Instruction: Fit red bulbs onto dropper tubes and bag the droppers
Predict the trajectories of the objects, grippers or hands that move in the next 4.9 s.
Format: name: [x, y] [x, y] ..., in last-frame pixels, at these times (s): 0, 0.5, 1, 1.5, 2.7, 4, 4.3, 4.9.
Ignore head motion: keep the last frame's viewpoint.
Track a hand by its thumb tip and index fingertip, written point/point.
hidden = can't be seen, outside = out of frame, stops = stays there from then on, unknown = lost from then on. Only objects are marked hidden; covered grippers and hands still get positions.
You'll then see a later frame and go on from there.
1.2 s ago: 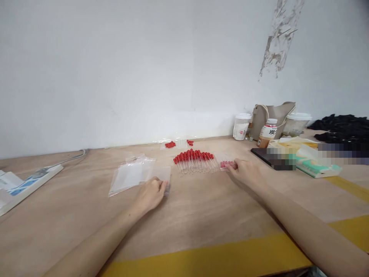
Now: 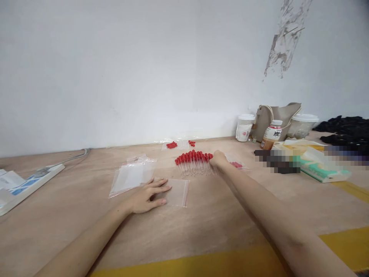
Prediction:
clear zip bag: [172, 192] [186, 192] [187, 192] [188, 192] [192, 191] [195, 193] stops
dropper with red bulb: [214, 165] [213, 172] [211, 175] [201, 185] [198, 188] [195, 197] stops
dropper with red bulb: hidden hidden hidden hidden hidden hidden [214, 163] [213, 156]
left hand: [165, 201]/[173, 187] [177, 200]/[182, 187] [178, 200]/[182, 186] [181, 204]/[182, 185] [186, 202]/[190, 187] [178, 201]/[183, 194] stops
right hand: [212, 163]/[213, 158] [212, 168]/[216, 157] [210, 172]/[217, 164] [207, 185]/[210, 181] [205, 189]/[205, 185] [216, 175]/[216, 171] [211, 158]/[210, 157] [212, 153]/[210, 154]

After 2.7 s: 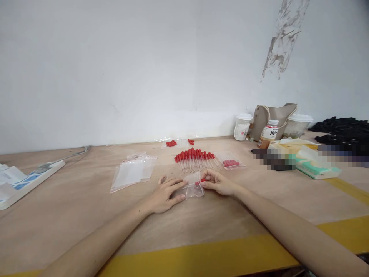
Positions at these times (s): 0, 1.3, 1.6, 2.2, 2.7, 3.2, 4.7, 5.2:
dropper with red bulb: [196, 182] [194, 191] stops
dropper with red bulb: hidden hidden [212, 161] [211, 153] [220, 172] [217, 177] [194, 188] [194, 188]
left hand: [184, 196]/[189, 183] [177, 196]/[182, 189] [177, 195]/[183, 189] [176, 194]/[183, 191] [176, 194]/[183, 190] [176, 193]/[183, 190] [178, 199]/[184, 187] [178, 199]/[184, 187]
right hand: [203, 184]/[203, 181] [214, 172]/[214, 168] [209, 156]/[209, 155] [210, 151]/[209, 151] [221, 168]/[226, 167] [218, 173]/[224, 171] [213, 161]/[212, 161] [207, 161]/[209, 160]

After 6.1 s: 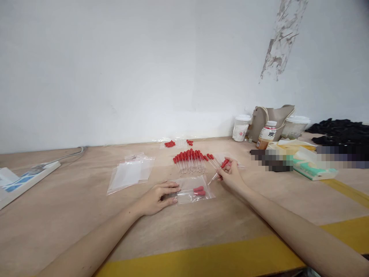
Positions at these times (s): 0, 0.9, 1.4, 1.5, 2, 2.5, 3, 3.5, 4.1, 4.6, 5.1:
dropper with red bulb: [219, 172] [202, 182] [195, 185] [193, 187] [192, 189] [192, 189] [192, 189] hidden hidden hidden hidden
dropper with red bulb: hidden [216, 161] [216, 161] [216, 161] [215, 161] [217, 165] [220, 170] [204, 179] [198, 182] [193, 185] [191, 182]
right hand: [217, 168]/[224, 158] [208, 183]/[209, 179] [201, 183]/[203, 184] [201, 185]/[204, 189] [214, 164]/[213, 163] unknown

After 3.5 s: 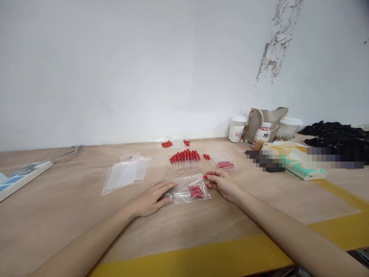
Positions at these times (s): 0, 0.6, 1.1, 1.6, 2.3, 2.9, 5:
clear zip bag: [190, 189] [189, 189] [189, 189] [189, 189] [189, 187] [189, 189] [223, 160]
dropper with red bulb: [200, 179] [194, 182] [189, 186] [187, 183] [187, 183] hidden hidden
dropper with red bulb: [212, 162] [212, 162] [212, 162] [212, 160] [213, 164] [198, 177] hidden
left hand: [173, 199]/[178, 184] [173, 198]/[178, 184] [172, 198]/[179, 185] [172, 198]/[179, 190] [172, 198]/[181, 188] [172, 198]/[180, 187] [138, 175]/[135, 177]
right hand: [207, 176]/[209, 174] [200, 182]/[202, 180] [197, 181]/[197, 182] [211, 161]/[208, 160] [210, 161]/[215, 151] [206, 175]/[209, 173] [233, 159]/[239, 160]

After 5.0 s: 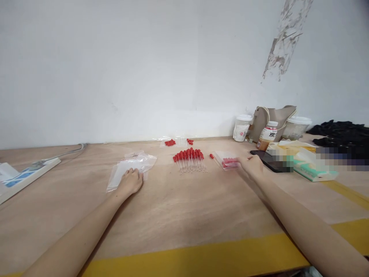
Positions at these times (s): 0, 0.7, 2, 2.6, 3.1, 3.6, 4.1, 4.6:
clear zip bag: [137, 165] [186, 189] [190, 186] [189, 186] [189, 188] [191, 189] stops
dropper with red bulb: [215, 161] [212, 158] [202, 185] [194, 187] [192, 192] stops
left hand: [142, 173]/[139, 174] [167, 198]/[176, 186] [176, 200]/[182, 184] [177, 200]/[183, 187] [176, 196]/[183, 188] [176, 196]/[182, 191] [176, 201]/[183, 192] [176, 200]/[183, 192]
right hand: [237, 158]/[244, 160] [214, 157]/[213, 155] [209, 186]/[207, 182] [201, 187]/[204, 185] [201, 189]/[198, 189] [205, 182]/[204, 181] [198, 151]/[198, 152] [201, 147]/[200, 150]

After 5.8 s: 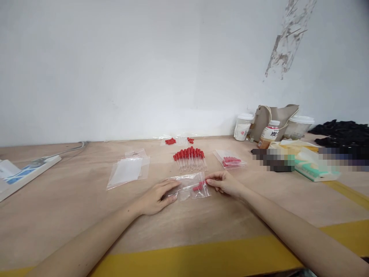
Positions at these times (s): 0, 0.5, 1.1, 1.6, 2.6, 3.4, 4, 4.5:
dropper with red bulb: [197, 184] [191, 184] [191, 188] [191, 188] [191, 188] hidden hidden hidden
dropper with red bulb: hidden hidden [209, 160] [210, 159] [216, 169] [201, 181] [190, 187] [190, 187]
right hand: [206, 181]/[205, 181] [200, 179]/[203, 181] [204, 183]/[209, 187] [207, 161]/[209, 157] [215, 166]/[222, 158] [207, 183]/[206, 180] [211, 169]/[210, 168] unknown

